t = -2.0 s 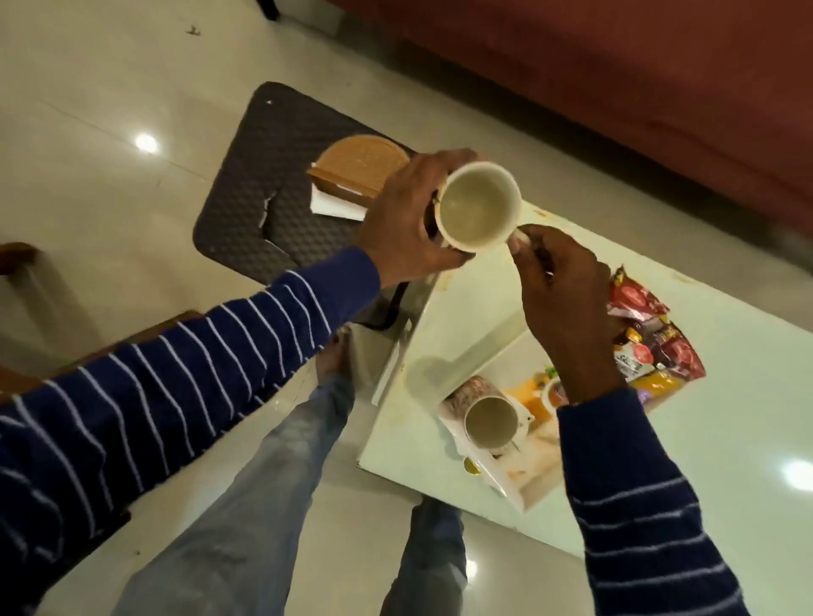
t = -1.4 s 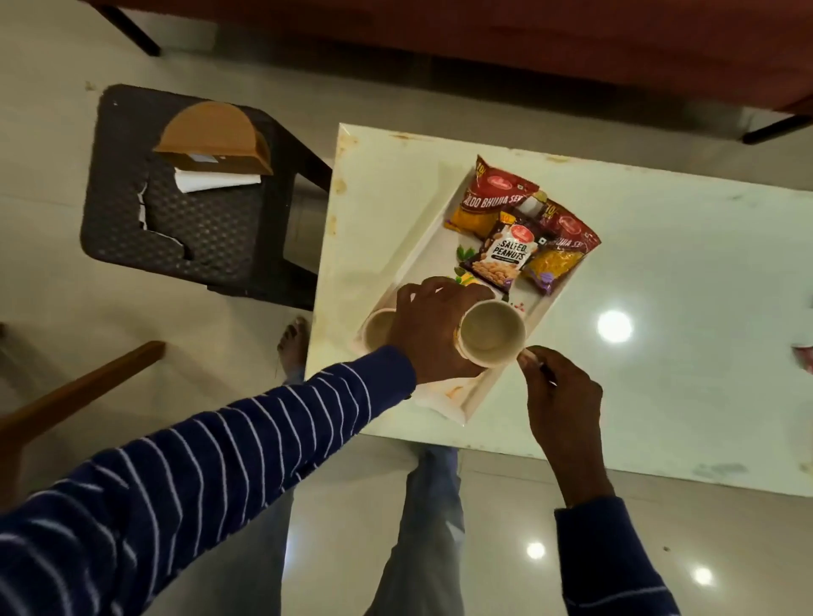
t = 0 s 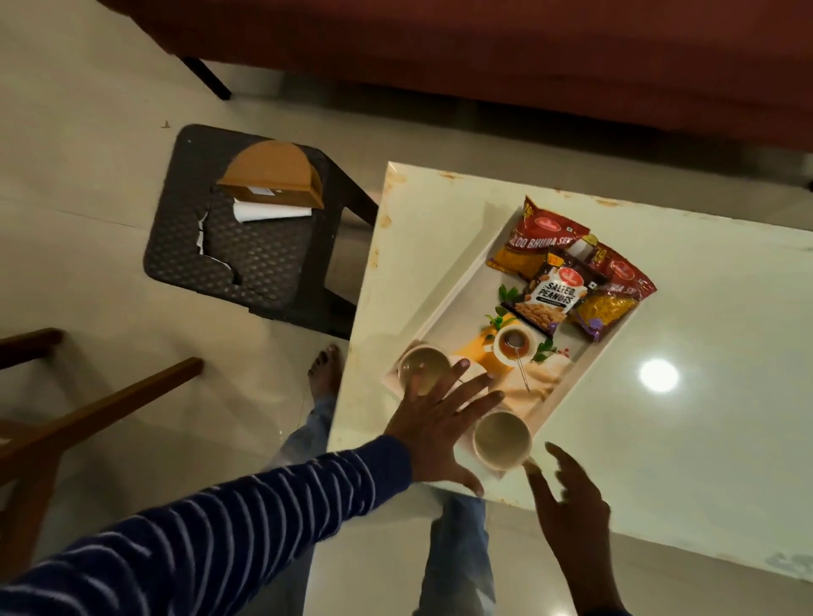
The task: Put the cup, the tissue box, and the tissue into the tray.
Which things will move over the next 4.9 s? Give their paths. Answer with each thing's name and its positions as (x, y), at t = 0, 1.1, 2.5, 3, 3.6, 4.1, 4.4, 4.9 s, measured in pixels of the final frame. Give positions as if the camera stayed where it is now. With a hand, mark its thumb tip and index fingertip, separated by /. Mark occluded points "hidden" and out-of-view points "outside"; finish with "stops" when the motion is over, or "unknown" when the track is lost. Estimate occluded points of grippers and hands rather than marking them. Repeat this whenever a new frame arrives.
brown semicircular tissue holder: (272, 175) (283, 178) (501, 333) (507, 349) stops
white folded tissue: (269, 211) (269, 211) (269, 211) (269, 211) (269, 211) (269, 211) (272, 194) (275, 196)
left hand: (481, 483)/(490, 386) (228, 168)/(230, 173) (460, 327)/(479, 295) (468, 338)/(488, 310) (422, 309)/(436, 276) (219, 190)/(207, 198) (238, 193)/(223, 202) (234, 184)/(237, 201)
right hand: (534, 466)/(552, 445) (301, 167)/(311, 174) (524, 379)/(550, 344) (531, 390)/(552, 361) (553, 373)/(584, 338) (336, 214)/(348, 191) (279, 190)/(297, 172) (280, 200)/(308, 173)

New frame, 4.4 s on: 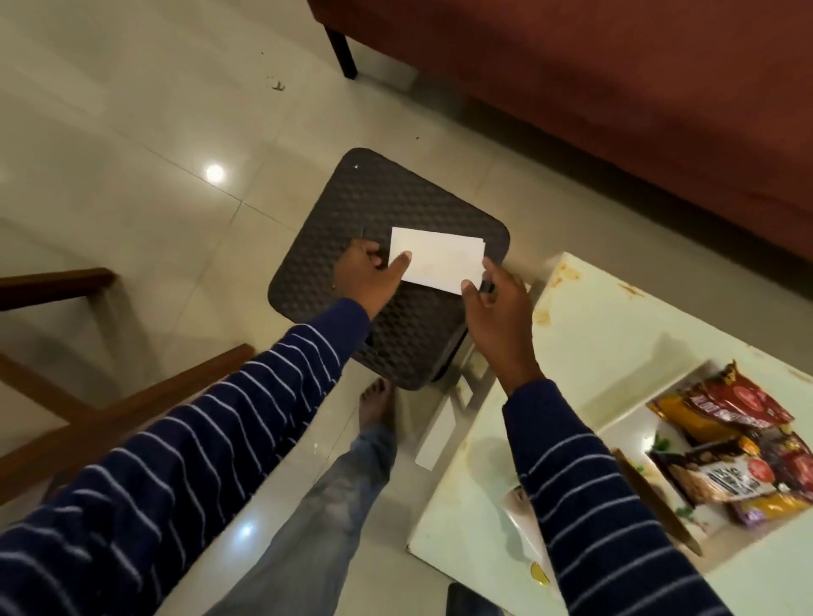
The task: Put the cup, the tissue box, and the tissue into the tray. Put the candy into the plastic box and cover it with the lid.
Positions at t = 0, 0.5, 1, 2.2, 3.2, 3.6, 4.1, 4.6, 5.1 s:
floral mug: (625, 612) (625, 612) (625, 612) (625, 612) (625, 612) (625, 612) (625, 612) (626, 614) outside
brown semicircular tissue holder: (658, 502) (658, 502) (658, 502) (658, 502) (658, 502) (658, 502) (658, 502) (632, 515) (722, 569)
white folded tissue: (437, 260) (434, 258) (477, 265) (682, 534) (654, 515) (654, 515) (654, 515) (659, 515) (769, 588)
printed serving tray: (663, 480) (663, 480) (663, 480) (663, 480) (663, 480) (663, 480) (663, 480) (652, 489) (754, 559)
left hand: (406, 254)/(378, 252) (403, 241)/(395, 256) (454, 276)/(444, 234) (652, 505)/(664, 498) (596, 468)/(608, 458) (507, 520)/(490, 512) (540, 573)/(540, 581) (540, 564)/(545, 553) (592, 543)/(600, 559)
right hand: (465, 278)/(484, 254) (449, 276)/(486, 252) (506, 298)/(515, 281) (713, 581)/(717, 558) (720, 601)/(736, 580) outside outside (801, 432)/(772, 422) outside

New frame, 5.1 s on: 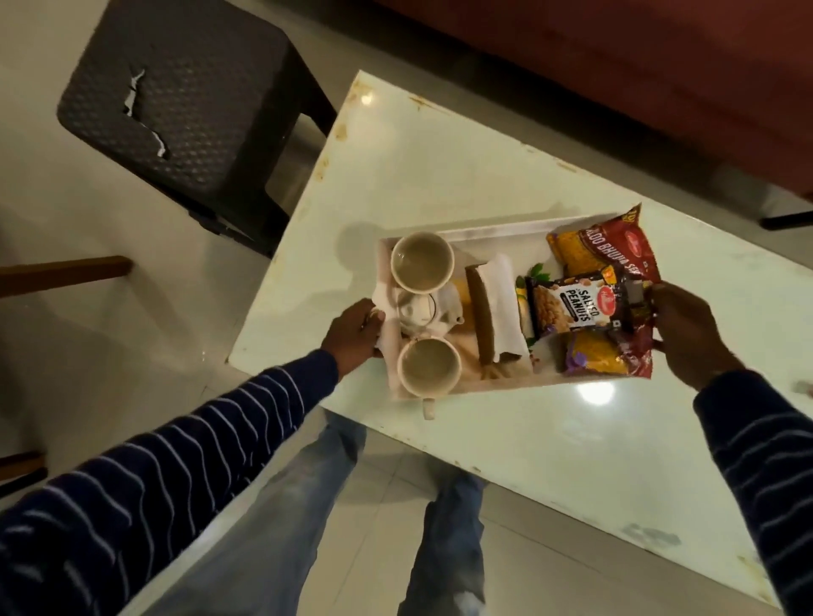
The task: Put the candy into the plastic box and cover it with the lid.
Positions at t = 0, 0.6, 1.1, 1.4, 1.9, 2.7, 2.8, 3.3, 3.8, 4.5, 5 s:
floral mug: (429, 367) (503, 362) (521, 368) (519, 364) (528, 366) stops
brown semicircular tissue holder: (481, 315) (560, 350) (573, 355) (570, 349) (581, 350) stops
white folded tissue: (503, 307) (595, 351) (608, 355) stops
printed serving tray: (513, 307) (590, 351) (603, 358) stops
left hand: (377, 315)/(380, 324) (476, 292)/(473, 307) (489, 299)/(487, 310) (487, 297)/(480, 302) (492, 300)/(480, 290) (617, 424)/(596, 387) (663, 479)/(649, 442) (742, 553)/(759, 509) outside outside (810, 574)/(801, 468)
right hand: (646, 289)/(630, 291) (728, 409)/(710, 395) (747, 408)/(720, 399) (741, 402)/(716, 394) (729, 407)/(724, 398) outside outside outside outside outside outside

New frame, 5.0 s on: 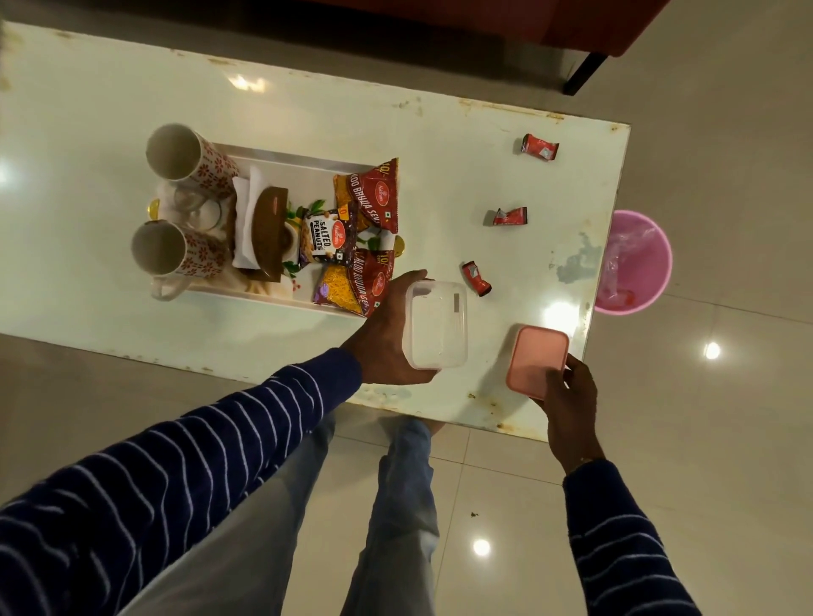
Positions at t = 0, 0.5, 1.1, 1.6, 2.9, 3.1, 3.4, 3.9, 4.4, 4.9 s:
clear plastic box: (436, 324) (441, 324) (443, 310) (436, 303) (445, 275) (445, 275) (445, 275) (445, 275) (445, 275) (444, 285)
pink lid: (537, 362) (535, 351) (535, 351) (535, 351) (535, 351) (535, 351) (535, 351) (535, 351) (535, 351) (566, 343)
red wrapped candy: (476, 278) (476, 278) (476, 278) (479, 276) (449, 292) (443, 295) (443, 295) (443, 295) (443, 295) (447, 304)
red wrapped candy: (511, 217) (511, 217) (511, 217) (511, 217) (525, 213) (521, 215) (461, 203) (431, 265) (430, 269) (440, 273)
red wrapped candy: (540, 147) (540, 147) (540, 147) (540, 147) (540, 147) (536, 164) (529, 195) (448, 273) (444, 270) (453, 276)
left hand: (439, 375)/(424, 280) (443, 368)/(428, 283) (449, 350)/(427, 281) (434, 342)/(420, 275) (515, 205)/(518, 201) (508, 210)/(512, 210) (463, 205)/(455, 207) (422, 266)/(417, 260) (440, 329)/(418, 242) (445, 329)/(438, 251)
right hand: (552, 376)/(556, 359) (552, 352)/(570, 342) (511, 274)/(523, 248) (479, 278)/(473, 262) (543, 175)/(530, 146) (552, 173)/(535, 161) (536, 193)/(529, 175) (451, 274)/(456, 254) (492, 354)/(538, 328) (557, 352)/(582, 320)

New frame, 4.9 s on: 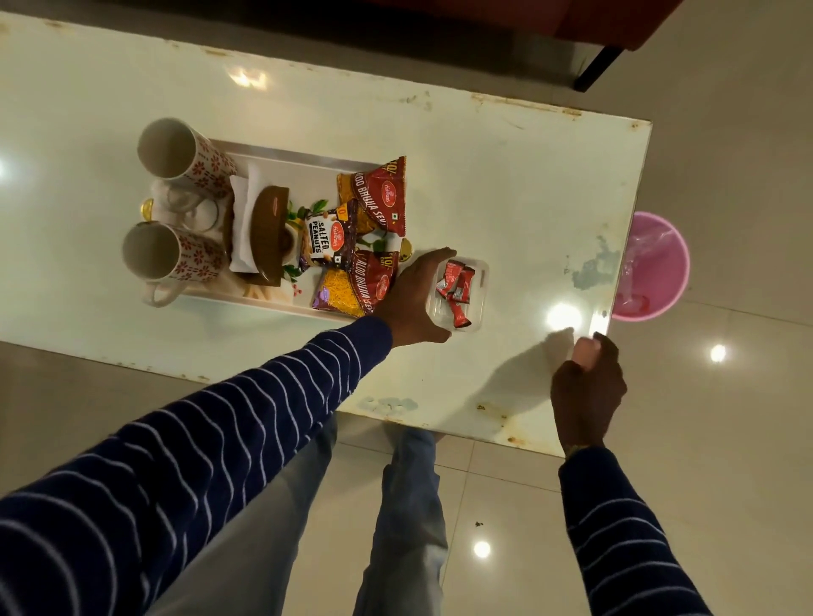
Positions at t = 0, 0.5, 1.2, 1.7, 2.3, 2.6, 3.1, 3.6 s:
clear plastic box: (457, 295) (446, 289) (434, 290) (445, 326) hidden hidden hidden hidden
pink lid: (584, 354) (483, 305) (471, 289) (481, 300) (484, 318) (480, 316) (475, 279) (456, 284)
left hand: (454, 338)/(447, 255) (463, 342)/(459, 238) (469, 288)/(467, 230) (467, 251)/(475, 258) (462, 258)/(473, 267) (463, 256)/(468, 270) (459, 245)/(455, 243) (434, 258)/(434, 242)
right hand: (574, 364)/(600, 330) (505, 288)/(514, 264) (499, 274)/(511, 246) (515, 284)/(518, 266) (538, 272)/(492, 271) (531, 262)/(483, 282) (497, 276)/(495, 265) (485, 283)/(488, 272)

